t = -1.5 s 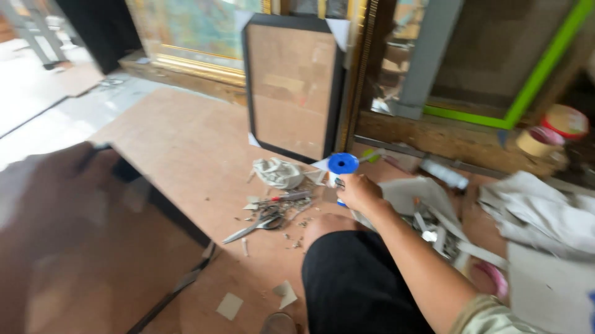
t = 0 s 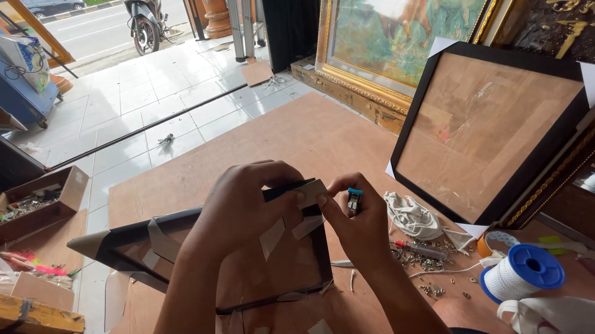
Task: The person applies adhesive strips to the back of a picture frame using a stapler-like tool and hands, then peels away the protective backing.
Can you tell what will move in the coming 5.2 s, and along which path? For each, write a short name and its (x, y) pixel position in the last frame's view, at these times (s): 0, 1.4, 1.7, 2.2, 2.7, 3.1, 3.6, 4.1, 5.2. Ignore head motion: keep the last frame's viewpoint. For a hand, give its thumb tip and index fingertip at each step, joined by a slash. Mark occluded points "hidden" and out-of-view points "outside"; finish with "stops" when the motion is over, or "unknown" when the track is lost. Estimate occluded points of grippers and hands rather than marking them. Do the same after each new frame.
black picture frame: (228, 255) (234, 254) (236, 249) (233, 248) (232, 252) (231, 249) (231, 251) (224, 276) outside
metal stapler with teal tip: (354, 202) (345, 201) (324, 224) (326, 207) (337, 215) (338, 213) (357, 222) (374, 256) outside
cardboard corner protector: (311, 193) (310, 180) (306, 169) (304, 171) (305, 173) (304, 171) (306, 177) (315, 202) outside
translucent protective film strips: (272, 238) (271, 224) (270, 214) (270, 215) (269, 222) (269, 218) (272, 226) (278, 256) hidden
left hand: (298, 196)/(304, 184) (307, 186)/(301, 174) (306, 177)/(299, 166) (307, 178)/(297, 166) (304, 182)/(310, 155) (305, 180)/(305, 170) (302, 184)/(302, 173) (311, 208)/(309, 196) outside
right hand: (324, 195)/(332, 194) (324, 185)/(330, 183) (312, 203)/(318, 175) (307, 195)/(315, 166) (309, 185)/(312, 174) (315, 179)/(314, 168) (348, 178)/(337, 175) (364, 200)/(351, 208) outside

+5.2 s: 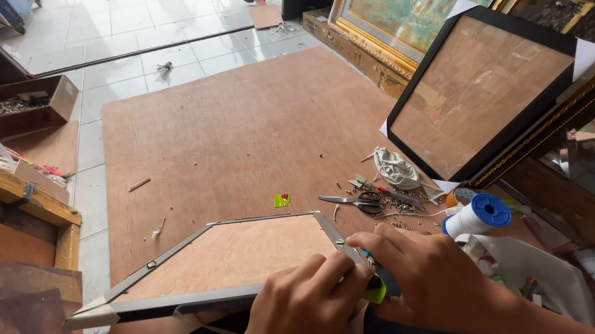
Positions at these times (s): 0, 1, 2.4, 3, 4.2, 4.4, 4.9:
black picture frame: (242, 263) (247, 269) (248, 159) stops
metal stapler with teal tip: (375, 263) (418, 273) (363, 134) (362, 127) (358, 132) (357, 129) (364, 127)
cardboard corner protector: (374, 291) (377, 311) (123, 95) (131, 93) (135, 94) (134, 94) (131, 97)
cardboard corner protector: hidden hidden (330, 109) (328, 102) (331, 96) (329, 96) (328, 101)
translucent protective film strips: hidden hidden (287, 140) (289, 124) stops
left hand: (354, 284)/(361, 265) (346, 286)/(366, 284) (326, 101)/(321, 96) (328, 95)/(327, 93) (330, 91)/(326, 89) stops
right hand: (359, 299)/(351, 242) (367, 302)/(363, 269) (333, 98)/(334, 96) (341, 89)/(346, 94) (330, 105)/(338, 92) (327, 106)/(339, 97) (333, 110)/(341, 99)

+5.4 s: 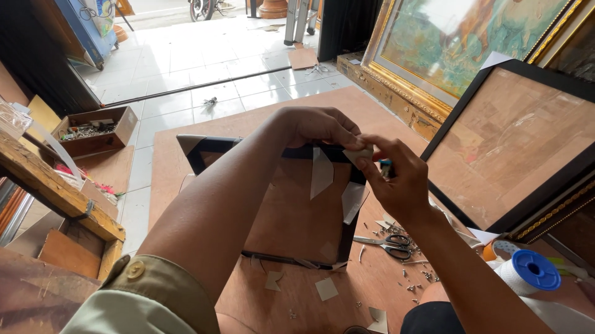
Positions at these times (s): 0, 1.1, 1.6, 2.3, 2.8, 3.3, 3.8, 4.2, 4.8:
black picture frame: (286, 199) (277, 204) (266, 234) (242, 301) (240, 320) (238, 317) (263, 251) (273, 214) (284, 200)
metal stapler with teal tip: (385, 169) (394, 198) (394, 188) (366, 312) outside outside (368, 222) (368, 245) hidden
cardboard corner protector: (188, 143) (178, 153) (147, 205) (102, 319) outside (94, 330) (136, 222) (171, 166) (192, 134)
cardboard corner protector: (360, 154) (359, 165) (360, 218) outside outside outside (358, 243) (358, 184) (361, 150)
translucent protective film strips: (321, 173) (348, 211) (349, 263) outside outside outside (344, 290) (347, 231) (327, 167)
left hand: (358, 147)/(356, 146) (348, 164)/(360, 147) (346, 217)/(359, 197) outside outside outside (351, 251)/(350, 233) (356, 202)/(350, 172) (193, 206)/(170, 200)
right hand: (359, 159)/(370, 135) (368, 161)/(366, 157) (389, 189)/(383, 202) outside/(339, 319) outside outside (367, 232)/(365, 223) (367, 248)/(366, 233) (345, 214)/(352, 189)

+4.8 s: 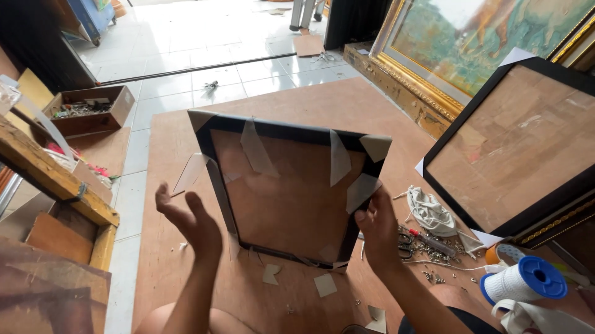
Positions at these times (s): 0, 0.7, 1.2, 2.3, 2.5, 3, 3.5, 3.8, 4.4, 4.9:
black picture frame: (290, 195) (298, 198) (298, 209) (300, 215) stops
cardboard corner protector: (198, 120) (232, 224) (247, 268) hidden hidden (245, 270) stops
cardboard corner protector: (377, 147) (350, 256) (354, 261) (356, 270) stops
translucent protective film strips: (339, 162) (317, 251) (321, 257) (257, 224) (280, 206) (299, 217) (286, 196) (304, 206) (241, 165) (265, 201)
left hand: (195, 197)/(171, 189) (243, 209)/(249, 222) (256, 217)/(249, 231) (264, 240)/(261, 239) (287, 231)/(285, 232) (303, 237)/(307, 251) (302, 214)/(300, 221) (314, 232)/(326, 243) (256, 175)/(267, 178) (282, 207)/(286, 213)
right hand: (356, 213)/(364, 187) (348, 228)/(340, 214) (348, 231)/(354, 219) (349, 248)/(349, 246) (333, 234)/(336, 231) (309, 252)/(308, 249) (314, 260)/(323, 259) (318, 224)/(322, 231) (308, 232)/(308, 228) (318, 172)/(320, 167)

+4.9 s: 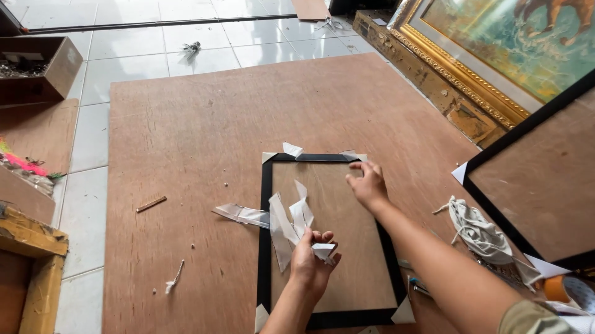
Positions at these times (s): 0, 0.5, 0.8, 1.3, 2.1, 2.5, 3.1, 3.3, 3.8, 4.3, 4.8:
translucent protective film strips: (286, 221) (282, 224) (309, 232) (339, 254) (384, 276) (400, 281) (370, 263) (378, 285) (397, 277) (390, 276) (381, 265)
left hand: (308, 228)/(317, 239) (306, 233)/(319, 236) (337, 249)/(350, 250) (385, 308)/(383, 309) (370, 303)/(358, 262) (384, 272)/(410, 297) (356, 269)/(356, 272) (355, 285)/(358, 286) (379, 276)/(395, 277) (389, 276)/(401, 272) (379, 267)/(378, 261)
right hand: (348, 177)/(349, 170) (339, 221)/(332, 205) (366, 298)/(354, 279) (362, 282)/(352, 289) (454, 235)/(453, 234) (454, 252)/(450, 277) (381, 286)/(381, 292) (378, 282)/(370, 284) (388, 244)/(390, 266) (394, 248)/(393, 269) (382, 268)/(379, 244)

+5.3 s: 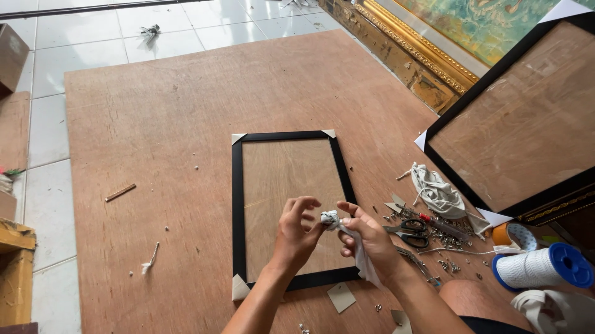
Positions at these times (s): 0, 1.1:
translucent protective film strips: (338, 225) (365, 210)
left hand: (327, 223)/(322, 208) (330, 219)/(331, 220)
right hand: (343, 223)/(338, 209) (349, 211)/(351, 210)

